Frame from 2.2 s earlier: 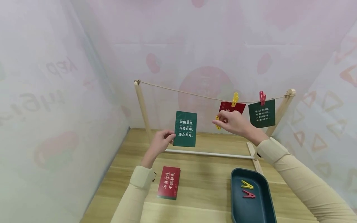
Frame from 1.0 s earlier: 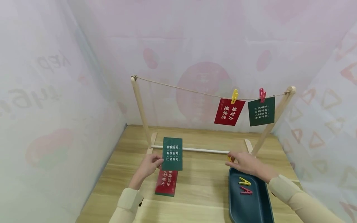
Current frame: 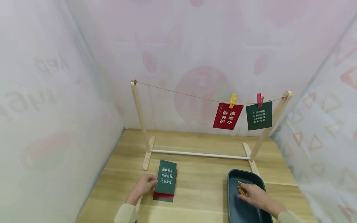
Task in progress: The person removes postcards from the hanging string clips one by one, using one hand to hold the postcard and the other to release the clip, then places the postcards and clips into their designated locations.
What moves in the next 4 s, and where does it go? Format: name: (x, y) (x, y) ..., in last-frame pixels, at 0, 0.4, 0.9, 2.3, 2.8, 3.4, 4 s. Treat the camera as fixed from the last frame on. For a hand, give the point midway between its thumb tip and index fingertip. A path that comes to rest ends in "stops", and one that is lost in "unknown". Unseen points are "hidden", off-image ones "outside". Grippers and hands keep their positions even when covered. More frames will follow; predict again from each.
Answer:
green postcard with three lines of text: (166, 177) (165, 181) (164, 184) stops
yellow clothespin: (242, 190) (243, 200) hidden (243, 201) stops
left hand: (153, 181) (152, 184) (150, 187) (151, 181) (157, 169) (163, 160) (171, 154)
right hand: (233, 193) (233, 201) (232, 203) (240, 170) (246, 155) (248, 135) (240, 121)

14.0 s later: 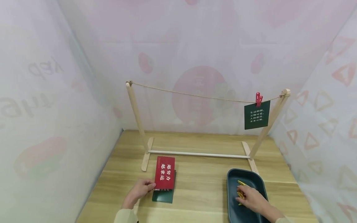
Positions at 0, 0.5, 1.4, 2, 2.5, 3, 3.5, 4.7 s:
red postcard with large white characters: (165, 173) (166, 181) (165, 184) stops
yellow clothespin: (241, 195) (240, 200) hidden hidden (245, 208) stops
left hand: (151, 185) (150, 191) (149, 193) (147, 192) (145, 182) (158, 166) (173, 151) (207, 138)
right hand: (230, 195) (230, 202) (234, 210) (233, 204) (243, 182) (250, 161) (262, 139) (260, 93)

